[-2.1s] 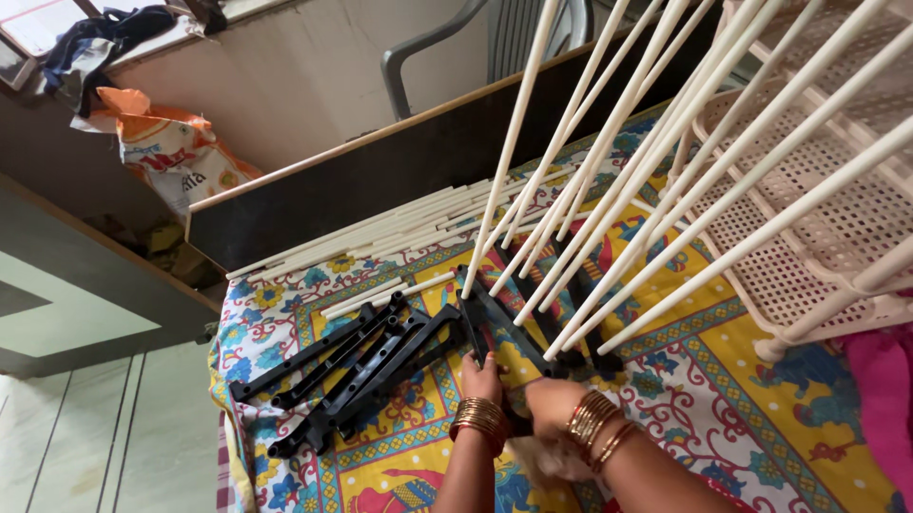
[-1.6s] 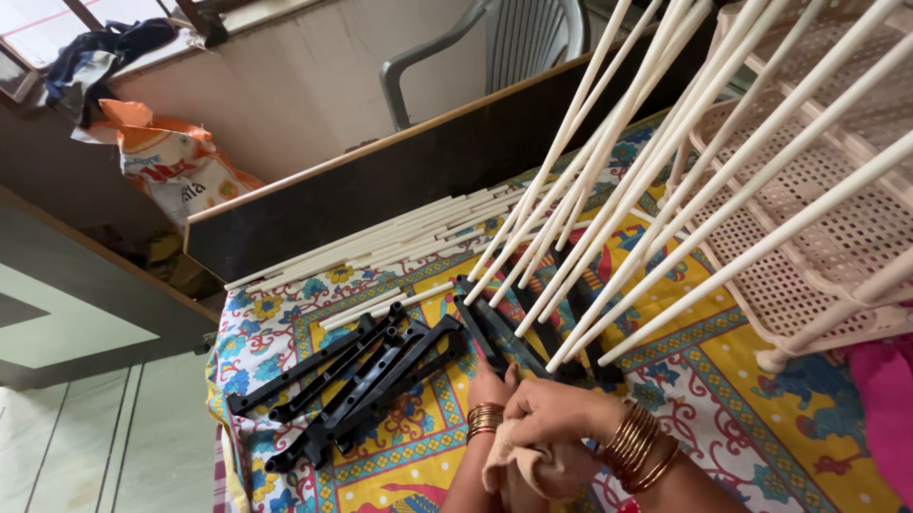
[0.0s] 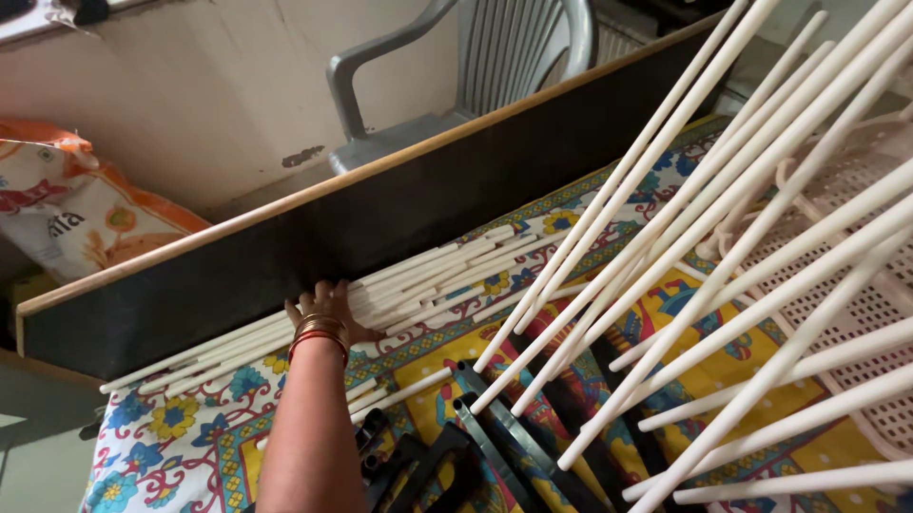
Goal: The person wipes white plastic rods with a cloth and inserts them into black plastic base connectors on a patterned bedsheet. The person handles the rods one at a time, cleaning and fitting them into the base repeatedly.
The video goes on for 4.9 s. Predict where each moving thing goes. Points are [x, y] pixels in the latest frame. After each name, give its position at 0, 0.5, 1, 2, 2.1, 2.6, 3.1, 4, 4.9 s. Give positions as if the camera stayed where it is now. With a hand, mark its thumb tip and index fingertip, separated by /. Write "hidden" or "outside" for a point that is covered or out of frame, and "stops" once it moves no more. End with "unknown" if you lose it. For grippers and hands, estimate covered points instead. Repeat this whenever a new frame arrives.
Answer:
white plastic rod: hidden hidden [355, 341] outside outside hidden hidden hidden hidden
bunch of white plastic rods: [357, 302] [351, 343] [365, 352] [337, 480] stops
left hand: [384, 340]/[345, 279] [394, 373]/[346, 314] [337, 356]/[334, 345] outside outside unknown

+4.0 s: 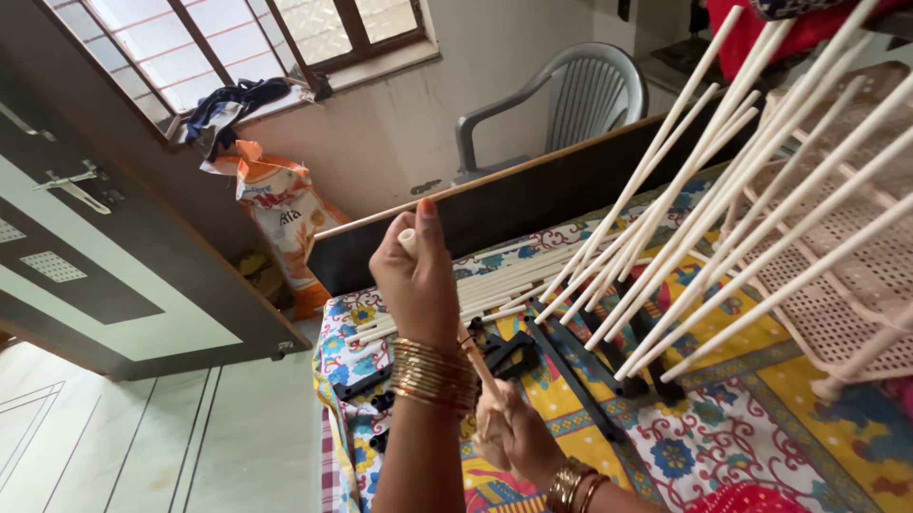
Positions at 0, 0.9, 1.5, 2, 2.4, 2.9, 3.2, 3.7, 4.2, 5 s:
beige cloth: [494, 425] [462, 414] [480, 440] [500, 460] [516, 478] [564, 393] [552, 439] [549, 431] [539, 504] [542, 468]
white plastic rod: [465, 338] [433, 350] [434, 363] [361, 274] [364, 257] [499, 463] [490, 483] [391, 419] [374, 365] [297, 348]
left hand: [422, 203]/[433, 251] [361, 239]/[386, 288] [367, 257]/[388, 313] [431, 362]/[446, 370] [406, 347]/[419, 350] [504, 475]/[488, 471] [460, 512]/outside [350, 440]/[271, 429] [409, 386]/[437, 413] [379, 384]/[419, 405]
right hand: [495, 408]/[488, 393] [453, 377]/[440, 363] [485, 422]/[478, 393] [460, 430]/[453, 407] [510, 468]/[503, 473] [515, 461]/[510, 450] [530, 443]/[533, 448] [543, 419]/[550, 447] [517, 438]/[506, 467] [531, 418]/[515, 440]

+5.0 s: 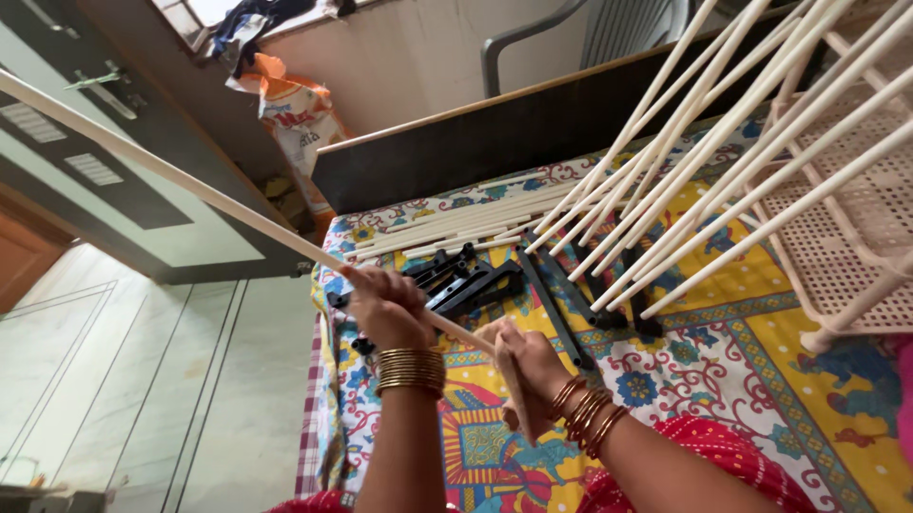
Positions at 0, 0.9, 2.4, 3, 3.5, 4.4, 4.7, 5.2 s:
white plastic rod: hidden [636, 143] [570, 113] [546, 127] [551, 122] [588, 119] [590, 115] [569, 126]
white plastic rod: [271, 231] [789, 197] [734, 199] [554, 131] [568, 127] [612, 127] [617, 123] [606, 134]
left hand: [341, 268]/[379, 294] [556, 282]/[537, 270] [577, 341]/[571, 349] [581, 343]/[573, 354] [579, 341]/[571, 353] [580, 343]/[566, 351] stops
right hand: [503, 329]/[487, 349] [640, 246]/[635, 247] [565, 263]/[570, 265] [540, 236]/[545, 234] [540, 237]/[551, 240] [539, 265]/[557, 266] [566, 242]/[570, 239] [572, 247]/[578, 242]

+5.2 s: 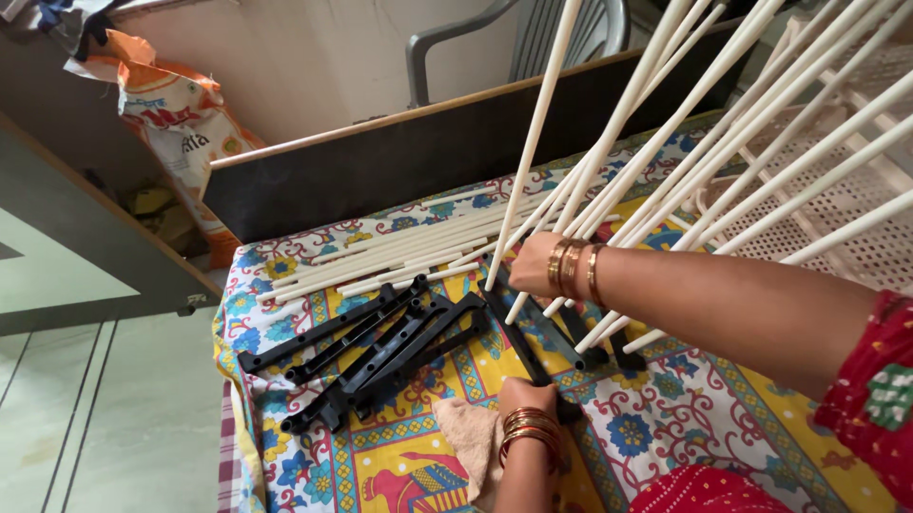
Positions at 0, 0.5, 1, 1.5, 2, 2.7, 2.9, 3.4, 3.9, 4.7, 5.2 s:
beige cloth: [471, 439] [471, 439] [471, 439] [471, 439] [506, 447] [490, 382] [483, 387] [480, 390] [476, 401] [477, 388] [485, 360]
white plastic rod: [531, 143] [515, 139] [553, 141] [630, 164] [620, 160] [620, 160] [620, 160] [620, 160] [620, 160] [620, 160] hidden
white plastic rod: [596, 160] [558, 153] [624, 157] [671, 180] [650, 194] [650, 194] [650, 194] [650, 194] [650, 194] [650, 194] hidden
white plastic rod: hidden hidden hidden hidden hidden hidden hidden hidden [399, 261] [314, 256] [522, 297]
left hand: [552, 385]/[536, 394] [557, 384]/[538, 395] [558, 388]/[537, 398] [558, 390]/[532, 384] [518, 442]/[499, 411] [418, 322]/[415, 322] [393, 287]/[390, 281] [385, 272]/[387, 262] [377, 265]/[375, 264] [303, 276]/[298, 282] [496, 393]/[490, 394]
right hand: [546, 283]/[553, 278] [517, 284]/[518, 279] [554, 294]/[546, 281] [561, 279]/[566, 281] [524, 402]/[512, 375] [499, 386]/[485, 345] [493, 391]/[480, 355] [489, 394]/[475, 362] [487, 401]/[476, 368] [492, 369]/[478, 355] [499, 339]/[482, 327]

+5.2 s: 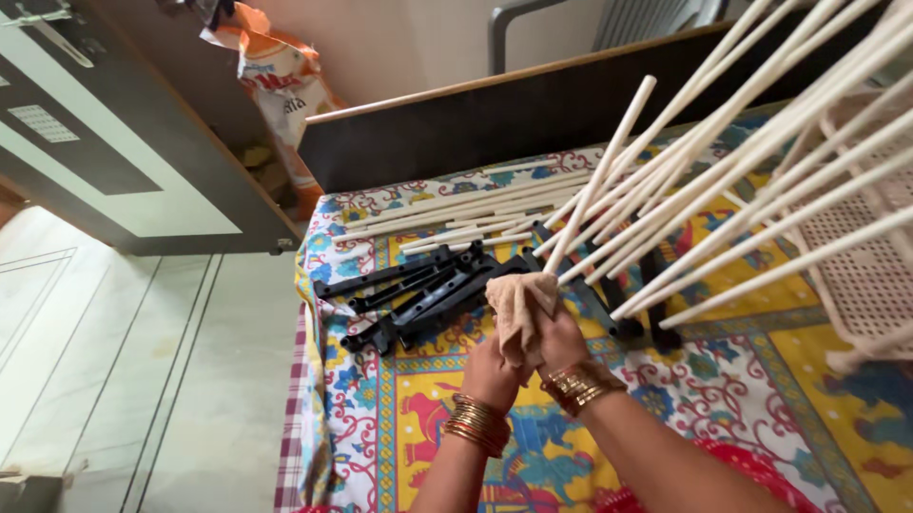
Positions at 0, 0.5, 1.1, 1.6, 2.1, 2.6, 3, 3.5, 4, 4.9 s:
beige cloth: [519, 311] [611, 266] [702, 247] [614, 275] [620, 243] [595, 259] [494, 322] [472, 374] [496, 373] [523, 299]
white plastic rod: [559, 256] [531, 332] [536, 348] [592, 302] [583, 303] [594, 275] [520, 226] [294, 345] [269, 362] [353, 385]
left hand: [524, 335]/[520, 339] [477, 380]/[474, 389] [427, 409]/[424, 435] [536, 367]/[538, 406] [524, 399]/[528, 408] [483, 402]/[502, 424] [487, 371]/[502, 380] [359, 324]/[378, 340] [305, 329]/[324, 360] [391, 361]/[401, 362]
right hand: [535, 292]/[521, 281] [630, 229]/[602, 229] [717, 207]/[676, 214] [613, 261]/[572, 268] [611, 248]/[614, 238] [592, 256]/[587, 245] [506, 321]/[500, 303] [483, 384]/[467, 345] [497, 381]/[482, 370] [523, 297]/[521, 308]

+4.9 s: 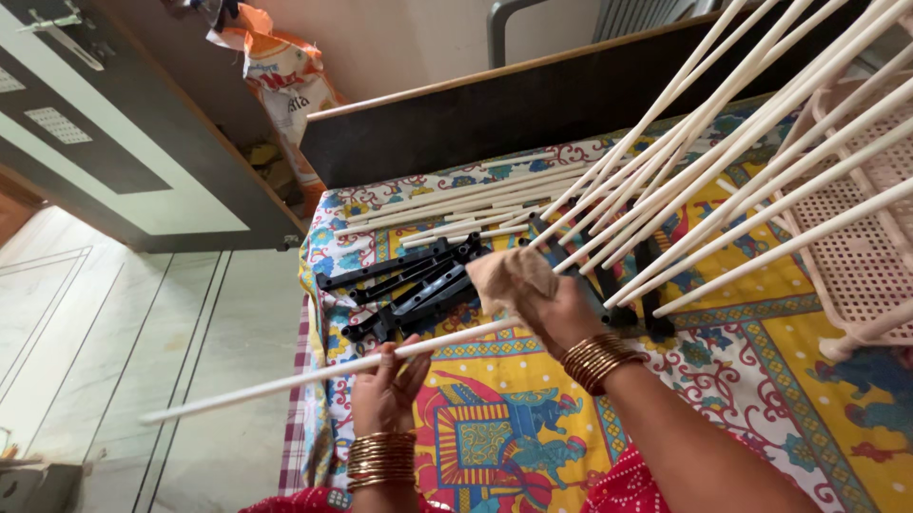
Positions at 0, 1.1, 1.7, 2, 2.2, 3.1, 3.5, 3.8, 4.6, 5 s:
beige cloth: [511, 282] [512, 365] stops
black plastic base connector: [567, 315] [567, 315] [571, 298] [572, 294] [570, 287] [560, 283] stops
white plastic rod: [349, 368] [730, 125] [814, 186] [833, 179] [829, 180] [822, 172] [830, 186] [830, 198] [797, 161] [783, 160]
left hand: [386, 345]/[396, 346] [550, 278]/[540, 278] [587, 342]/[553, 330] [591, 350]/[571, 335] [583, 339]/[571, 326] [570, 334]/[561, 320] [570, 336]/[560, 320] stops
right hand: [513, 281]/[512, 293] [582, 268]/[567, 249] [733, 190]/[716, 215] [733, 198]/[719, 223] [726, 201]/[711, 225] [687, 216]/[680, 233] [673, 236]/[665, 245] [666, 250]/[661, 259] [683, 203]/[673, 213] [671, 212]/[664, 223]

